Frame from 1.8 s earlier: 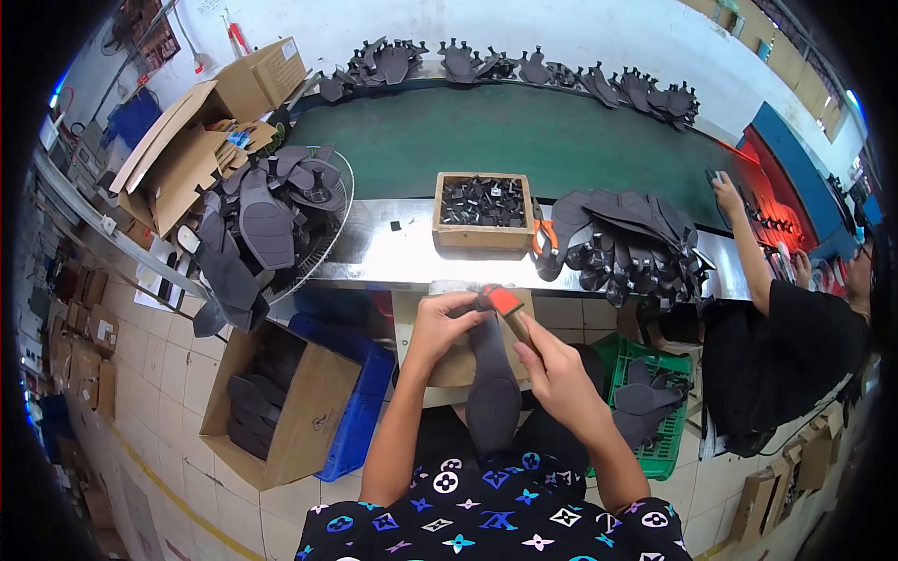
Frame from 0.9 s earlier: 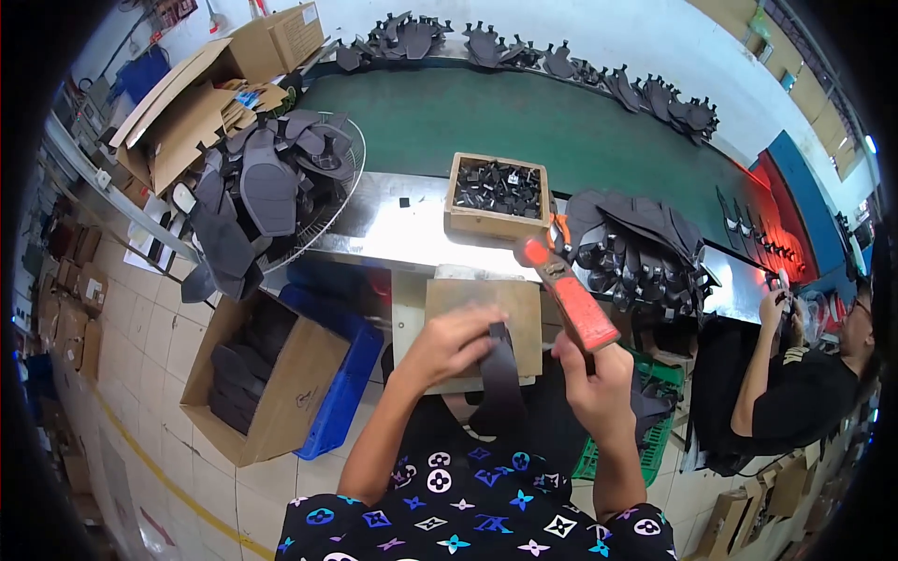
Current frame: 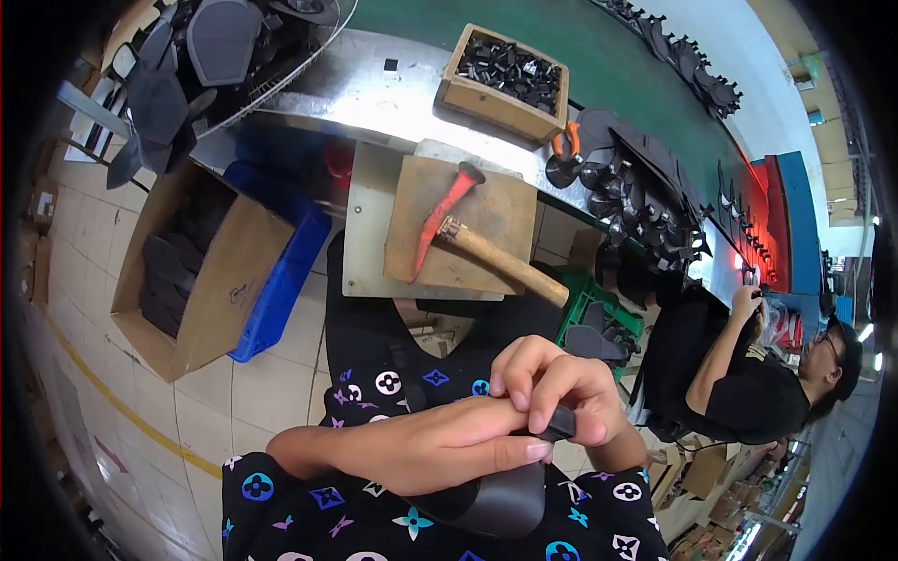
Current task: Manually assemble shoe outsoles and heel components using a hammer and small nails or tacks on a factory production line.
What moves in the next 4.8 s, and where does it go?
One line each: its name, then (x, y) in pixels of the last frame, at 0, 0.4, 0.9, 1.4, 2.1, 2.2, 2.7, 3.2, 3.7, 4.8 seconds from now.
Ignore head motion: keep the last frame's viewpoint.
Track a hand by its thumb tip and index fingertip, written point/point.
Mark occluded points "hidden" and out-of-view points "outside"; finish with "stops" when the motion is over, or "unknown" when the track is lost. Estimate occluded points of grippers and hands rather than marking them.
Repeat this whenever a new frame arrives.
red-headed hammer with wooden handle: (470, 241) (470, 241) (470, 241) (470, 241) (468, 249) (469, 249) (668, 262) (527, 224) (463, 242) (466, 263)
dark grey heeled shoe sole: (498, 491) (503, 484) (498, 454) (495, 458) (424, 372) (417, 369) (456, 273) (466, 276) (476, 443) (473, 342)
left hand: (539, 449)/(545, 446) (529, 442)/(542, 434) (516, 405)/(518, 409) (512, 416)/(513, 430) (426, 282)/(445, 275) (419, 273)/(437, 265) (450, 212)/(451, 175) (468, 223)/(465, 167) (487, 398)/(490, 389) (450, 342)/(456, 311)
right hand: (593, 452)/(517, 427) (586, 432)/(518, 423) (524, 390)/(496, 384) (618, 336)/(535, 292) (496, 277)/(517, 251) (498, 282)/(513, 263) (611, 338)/(602, 302) (559, 268)/(569, 276) (497, 280)/(503, 237) (655, 261)/(638, 256)

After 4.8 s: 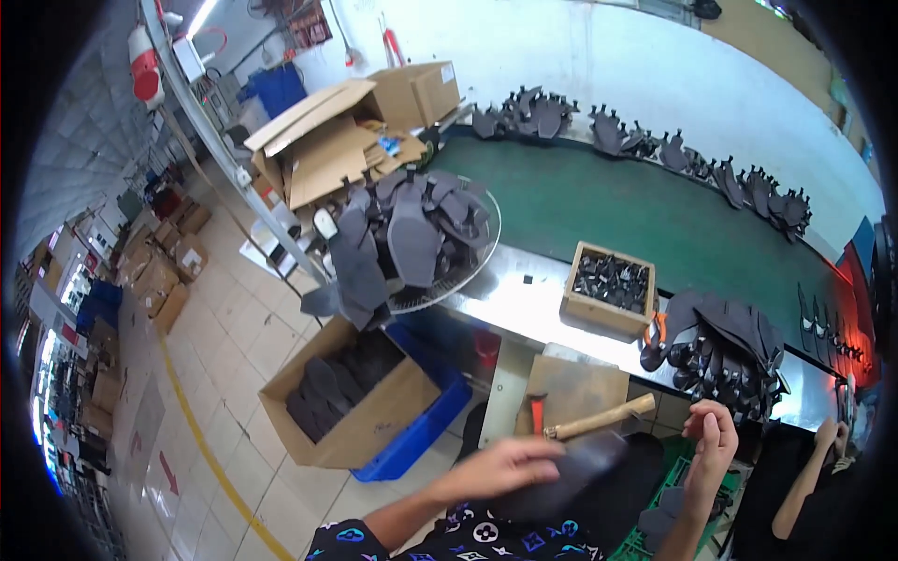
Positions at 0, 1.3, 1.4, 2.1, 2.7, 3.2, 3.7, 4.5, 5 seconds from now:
red-headed hammer with wooden handle: (575, 426) (575, 426) (575, 426) (575, 430) (647, 507) (639, 493) (710, 464) (703, 476) (680, 434)
dark grey heeled shoe sole: hidden (607, 350) (592, 387) (554, 424) (559, 411) stops
small black heel tip: hidden hidden hidden hidden hidden hidden (645, 336) (610, 492) (613, 450)
left hand: (553, 470)/(562, 453) (567, 394)/(560, 385) (611, 411)/(611, 382) (590, 389)/(592, 349) (560, 370)/(542, 321) (609, 276)/(608, 276) (645, 319)/(645, 326) (599, 502)/(598, 493) (605, 463)/(604, 449)
right hand: (711, 413)/(700, 412) (636, 380)/(624, 348) (584, 400)/(610, 368) (598, 405)/(605, 419) (613, 531)/(612, 525) (611, 492)/(608, 484) (674, 460)/(677, 444) (606, 511)/(617, 481) (614, 462)/(621, 443)

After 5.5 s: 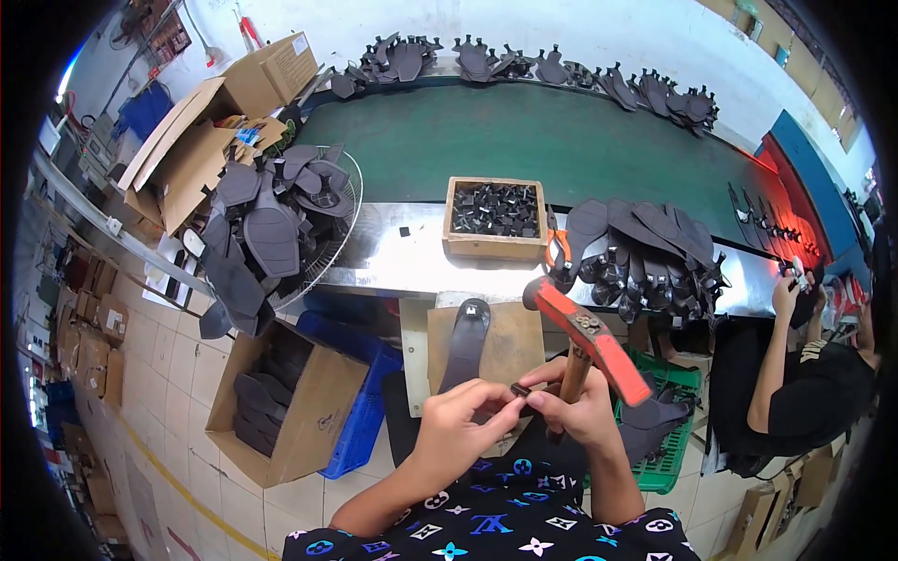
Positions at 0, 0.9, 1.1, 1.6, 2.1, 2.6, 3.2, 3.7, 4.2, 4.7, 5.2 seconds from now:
red-headed hammer with wooden handle: (584, 339) (621, 380) (597, 355) (491, 303) (468, 343) (525, 311) (649, 392) (523, 345) (481, 352) (493, 369) (493, 369)
dark grey heeled shoe sole: (464, 351) (464, 351) (464, 351) (485, 388) (491, 395) (490, 393) (492, 393) (493, 398) (490, 509) outside (500, 532)
small black heel tip: (521, 391) (523, 422) (522, 378) (475, 326) (478, 327) (482, 328) (477, 328) (477, 329) (499, 453) (535, 537) (516, 478)
left hand: (519, 407)/(512, 395) (504, 429)/(518, 434) (496, 376)/(483, 349) (481, 333)/(477, 321) (478, 343)/(480, 321) (481, 337)/(484, 320) (485, 354)/(444, 287) (487, 352)/(485, 315) (503, 480)/(511, 483) (513, 553)/(509, 553) (516, 495)/(506, 489)
right hand: (531, 391)/(531, 378) (527, 442)/(526, 408) (530, 392)/(534, 383) (491, 328)/(493, 315) (500, 348)/(490, 333) (519, 369)/(528, 341) (575, 437)/(583, 394) (540, 384)/(542, 350) (507, 374)/(494, 346) (543, 544)/(530, 521) (520, 480)/(502, 462)

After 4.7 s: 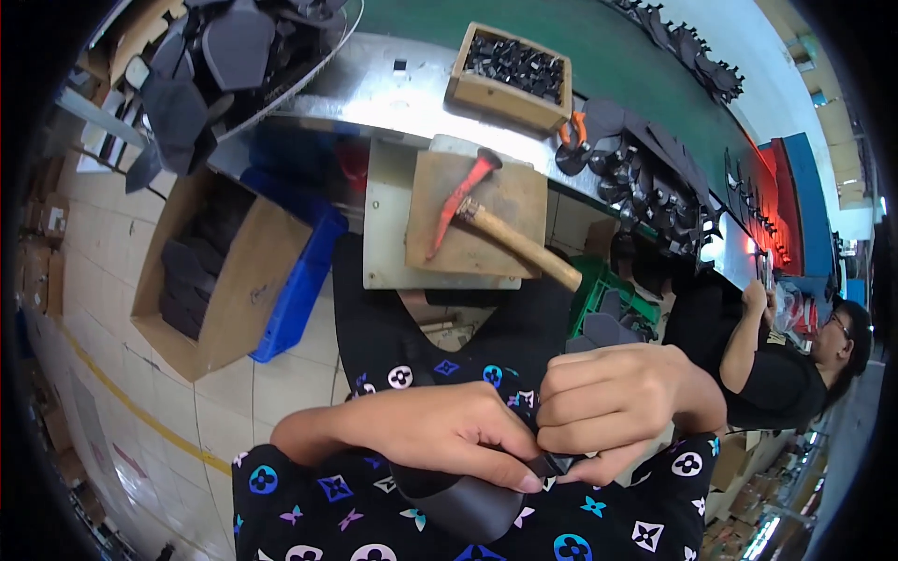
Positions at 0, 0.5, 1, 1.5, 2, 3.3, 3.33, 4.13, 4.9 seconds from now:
dark grey heeled shoe sole: (477, 498) (473, 447) (480, 273) (423, 110) outside outside outside outside (219, 19)
small black heel tip: (556, 461) (531, 379) hidden hidden hidden hidden hidden hidden hidden
metal work plate with brown pad: (463, 216) (463, 216) (463, 216) (435, 226) (428, 248) (445, 240) (438, 239) (423, 240) (433, 243)
left hand: (532, 483)/(514, 479) (533, 402)/(509, 392) (462, 286)/(470, 254) (314, 52)/(331, 66) (367, 247)/(376, 248) (398, 182)/(399, 167) (392, 176)/(391, 163) (337, 31)/(330, 12) outside
right hand: (566, 470)/(551, 440) (535, 381)/(517, 355) (576, 281)/(605, 223) (540, 257)/(525, 258) (513, 263)/(488, 265) (513, 296)/(533, 221) (515, 294)/(533, 220) (556, 313)/(551, 299) (541, 310)/(537, 296)

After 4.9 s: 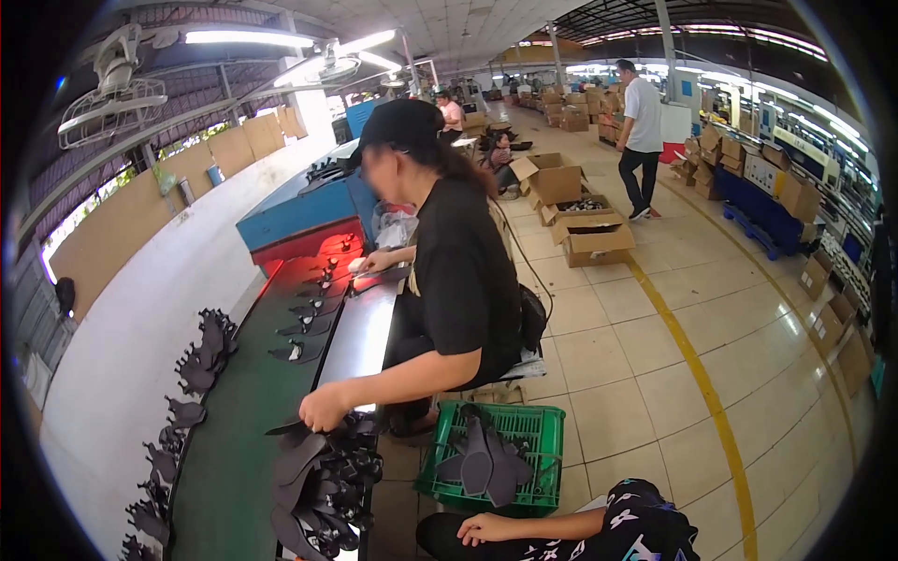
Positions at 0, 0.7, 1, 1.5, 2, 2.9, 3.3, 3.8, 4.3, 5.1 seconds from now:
dark grey heeled shoe sole: hidden hidden hidden hidden hidden hidden hidden (313, 485) (271, 452) hidden
right hand: (468, 534)/(458, 538) (452, 541)/(447, 539) (447, 543)/(445, 538) (393, 473)/(387, 474) (320, 406)/(322, 400) (296, 442)/(295, 426) (287, 459)/(284, 444) (374, 502)/(336, 486) (279, 429)/(268, 426) outside/(141, 559)

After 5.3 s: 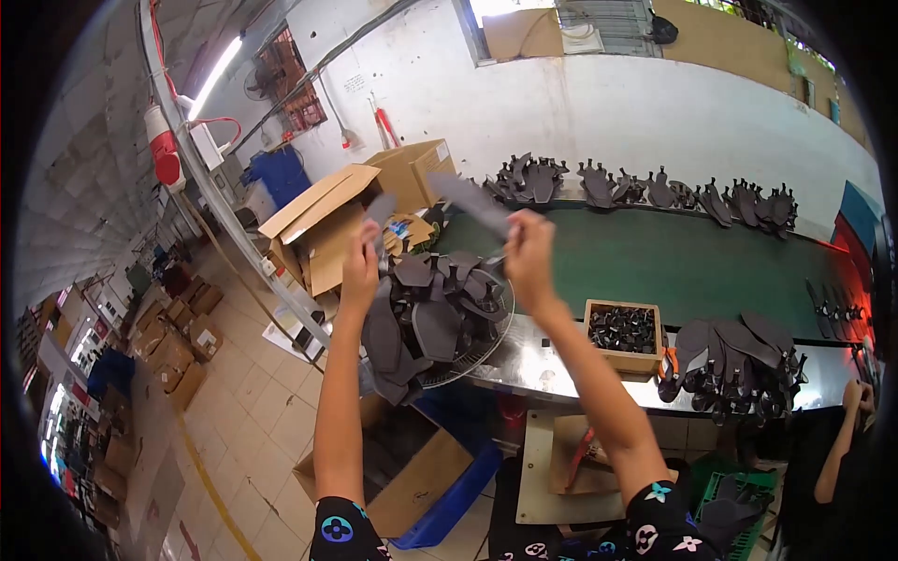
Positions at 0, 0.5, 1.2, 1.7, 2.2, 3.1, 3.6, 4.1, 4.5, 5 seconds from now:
dark grey heeled shoe sole: (377, 224) (383, 265) hidden hidden hidden hidden hidden hidden hidden hidden
dark grey heeled shoe sole: (480, 208) (464, 273) hidden hidden hidden hidden hidden hidden hidden hidden
bunch of dark grey heeled soles: hidden hidden (760, 383) (759, 361) (770, 360) (777, 382) (771, 363) (779, 347) (781, 341) (774, 360)
left hand: (366, 243)/(366, 223) (387, 291)/(375, 278) (362, 307)/(347, 299) (747, 367)/(761, 338) (766, 358)/(767, 333) (769, 416)/(777, 379) (762, 391)/(761, 377) (773, 356)/(770, 343) (799, 328)/(790, 314) (798, 340)/(787, 332)
right hand: (514, 229)/(513, 219) (471, 308)/(478, 271) (764, 398)/(777, 387) (740, 385)/(750, 378) (737, 374)/(746, 365) (796, 400)/(801, 397) (771, 379)/(782, 360) (784, 365)/(782, 357) (783, 362)/(784, 355) (758, 404)/(777, 370)

